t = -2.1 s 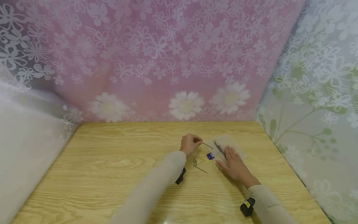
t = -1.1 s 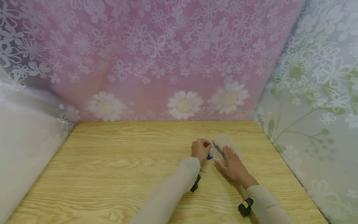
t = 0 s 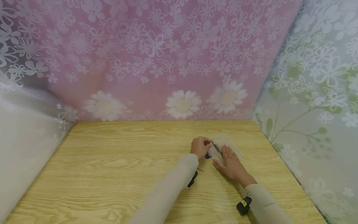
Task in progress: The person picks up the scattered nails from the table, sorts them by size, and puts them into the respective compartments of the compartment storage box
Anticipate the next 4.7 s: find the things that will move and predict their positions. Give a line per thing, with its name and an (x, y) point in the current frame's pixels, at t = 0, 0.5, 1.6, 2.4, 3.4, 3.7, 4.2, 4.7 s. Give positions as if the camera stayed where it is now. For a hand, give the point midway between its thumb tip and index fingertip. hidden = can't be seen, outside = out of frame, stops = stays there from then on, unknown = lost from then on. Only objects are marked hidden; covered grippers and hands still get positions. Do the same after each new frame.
long dark nail: (200, 170) (200, 170) (198, 169) (197, 171) (204, 148) (205, 145) (209, 144) (213, 147)
left hand: (215, 143) (203, 148) (196, 165) (196, 165) (202, 144) (203, 142) (207, 140) (212, 142)

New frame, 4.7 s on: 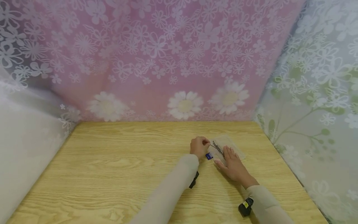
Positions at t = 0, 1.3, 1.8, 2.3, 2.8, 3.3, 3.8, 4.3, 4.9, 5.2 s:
short dark nail: hidden hidden hidden (193, 160) (193, 161) (193, 158) (192, 158) (192, 154) (207, 144) (209, 144)
left hand: (214, 143) (217, 142) (206, 142) (198, 152) (196, 160) (195, 158) (194, 158) (195, 152) (209, 144) (211, 144)

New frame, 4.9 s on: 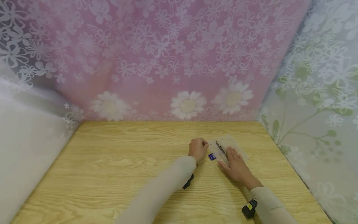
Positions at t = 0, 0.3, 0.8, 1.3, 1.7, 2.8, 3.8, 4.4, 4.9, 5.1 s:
short dark nail: hidden hidden hidden hidden hidden (196, 162) (197, 158) (209, 146) (214, 145) (215, 147)
left hand: (212, 145) (214, 144) (217, 145) (218, 146) (215, 144) (200, 163) (199, 158) (210, 147) (216, 146) (217, 147)

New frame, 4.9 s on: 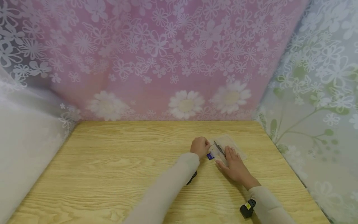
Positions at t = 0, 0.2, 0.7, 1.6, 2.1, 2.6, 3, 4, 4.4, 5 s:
short dark nail: (197, 163) (197, 163) (197, 163) (197, 163) (196, 163) (196, 165) (196, 164) (201, 151) (208, 148) (211, 146)
left hand: (214, 146) (215, 147) (215, 147) (196, 153) (200, 163) (198, 164) (197, 165) (203, 150) (209, 147) (213, 145)

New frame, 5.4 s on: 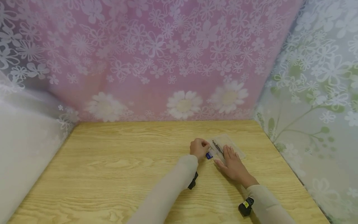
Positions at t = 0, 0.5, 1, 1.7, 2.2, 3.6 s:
short dark nail: (195, 166) (195, 166) (195, 166) (195, 166) (196, 168) (208, 145)
left hand: (213, 145) (209, 147) (202, 155) (199, 165) (198, 166) (209, 145)

